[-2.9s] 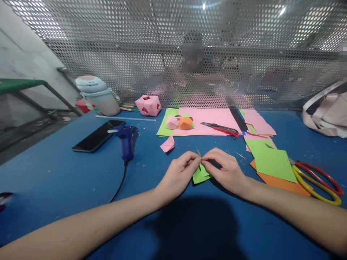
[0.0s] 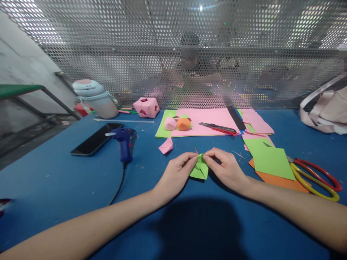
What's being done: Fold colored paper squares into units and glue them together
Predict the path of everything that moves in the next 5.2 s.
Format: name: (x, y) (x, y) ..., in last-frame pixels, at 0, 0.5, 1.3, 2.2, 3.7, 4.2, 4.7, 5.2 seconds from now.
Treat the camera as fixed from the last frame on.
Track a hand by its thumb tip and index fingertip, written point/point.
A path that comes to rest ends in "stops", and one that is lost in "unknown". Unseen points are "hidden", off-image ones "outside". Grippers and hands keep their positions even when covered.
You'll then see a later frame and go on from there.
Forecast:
right hand: (206, 158)/(204, 161) (206, 158)/(204, 162) (206, 159)/(204, 163) (205, 160)/(204, 164) (202, 163)/(204, 163) (205, 159)/(206, 164) (207, 160)/(208, 165) (206, 162)/(208, 167)

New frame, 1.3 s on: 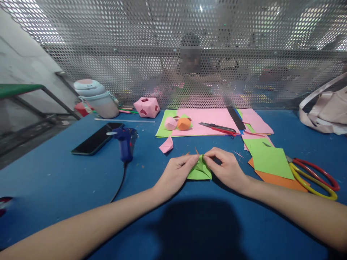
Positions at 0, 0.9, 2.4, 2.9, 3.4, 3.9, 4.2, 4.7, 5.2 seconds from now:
green folded paper unit: (200, 170) (200, 173) (196, 161) (199, 165) (199, 167) (198, 171) (199, 167) (200, 165) (201, 169)
left hand: (199, 158)/(205, 165) (200, 160)/(204, 164) (197, 158)/(198, 159) (199, 161)/(202, 159) (195, 156)/(201, 152) (197, 159)/(202, 156) (195, 156)/(199, 154) (198, 159)/(194, 162) (197, 158)/(198, 163)

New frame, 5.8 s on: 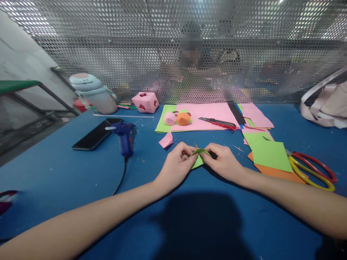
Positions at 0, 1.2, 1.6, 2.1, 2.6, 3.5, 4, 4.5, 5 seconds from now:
green folded paper unit: (199, 157) (196, 157) (196, 158) (195, 158) (195, 154) (200, 174) (197, 172) (190, 157) (193, 159)
pink folded paper unit: (166, 140) (166, 140) (166, 140) (166, 140) (166, 140) (166, 140) (179, 133) (204, 151) (206, 153)
left hand: (199, 154)/(192, 157) (197, 154)/(198, 152) (197, 155)/(197, 156) (197, 154)/(197, 154) (195, 152)/(195, 152) (198, 170)/(203, 169) (196, 168)/(197, 163) (195, 158)/(196, 153) (195, 154)/(202, 150)
right hand: (203, 154)/(206, 159) (203, 153)/(205, 158) (202, 153)/(206, 161) (203, 151)/(206, 160) (199, 159)/(206, 164) (188, 144)/(188, 144) (180, 132)/(184, 134) (202, 147)/(205, 149) (206, 148)/(208, 151)

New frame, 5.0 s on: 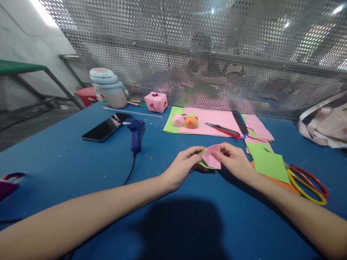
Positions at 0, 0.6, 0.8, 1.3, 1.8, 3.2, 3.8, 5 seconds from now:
green folded paper unit: (203, 160) (202, 162) (208, 154) (210, 153) (210, 155) (203, 151) (204, 152) (202, 152)
pink folded paper unit: (212, 157) (208, 160) (207, 166) (207, 163) (208, 164) (202, 160) (203, 162) (200, 163)
left hand: (205, 156)/(211, 153) (205, 152)/(210, 153) (206, 154)/(212, 155) (206, 155)/(213, 153) (209, 161)/(213, 157) (202, 157)/(205, 155) (205, 157)/(210, 157) (203, 160)/(202, 159)
right hand: (214, 152)/(215, 155) (215, 155)/(214, 154) (212, 159)/(209, 160) (214, 157)/(212, 159) (212, 158)/(214, 160) (211, 156)/(213, 159) (214, 156)/(212, 159) (209, 158)/(207, 167)

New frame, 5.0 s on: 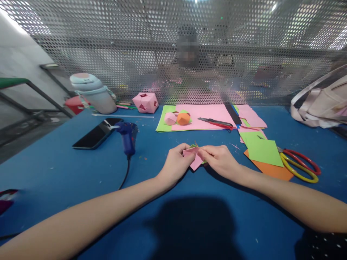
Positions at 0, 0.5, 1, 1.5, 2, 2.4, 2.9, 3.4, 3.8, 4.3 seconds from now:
green folded paper unit: (194, 147) (195, 147) (193, 161) (196, 150) (196, 150) (196, 147) (205, 153) (195, 164) (180, 179) (186, 229)
pink folded paper unit: (195, 158) (197, 159) (198, 159) (197, 160) (197, 158) (197, 157) (198, 151) (180, 163) (167, 175) (175, 215)
left hand: (196, 154)/(196, 154) (198, 150)/(201, 150) (198, 149)/(201, 152) (199, 154)/(195, 154) (199, 153)/(196, 152) (198, 153)/(196, 153) (196, 148)/(192, 148) (185, 158)/(178, 156) (168, 170)/(156, 172) (169, 208)/(163, 205)
right hand: (201, 152)/(201, 160) (202, 151)/(208, 162) (204, 151)/(209, 163) (203, 152)/(201, 161) (200, 156)/(195, 152) (201, 154)/(196, 150) (212, 133)/(201, 136) (179, 146)/(176, 150) (164, 159)/(173, 164) (135, 146)/(143, 141)

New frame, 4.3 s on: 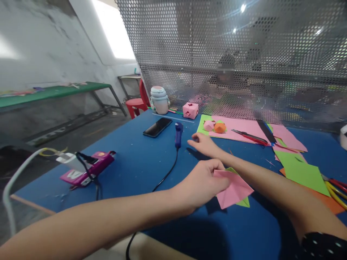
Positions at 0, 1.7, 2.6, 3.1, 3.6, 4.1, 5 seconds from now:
green folded paper unit: (243, 200) (210, 152) (211, 154) stops
pink folded paper unit: (233, 189) (209, 163) (210, 164) stops
blue hot glue gun: (178, 134) (228, 170) (228, 172) (229, 173) (226, 172) (228, 172) (226, 175)
left hand: (227, 184)/(224, 181) (213, 159)/(209, 159) (214, 161)/(210, 162) (214, 161)/(210, 163) stops
right hand: (189, 140)/(192, 138) (233, 182)/(230, 174) (234, 182)/(231, 178) stops

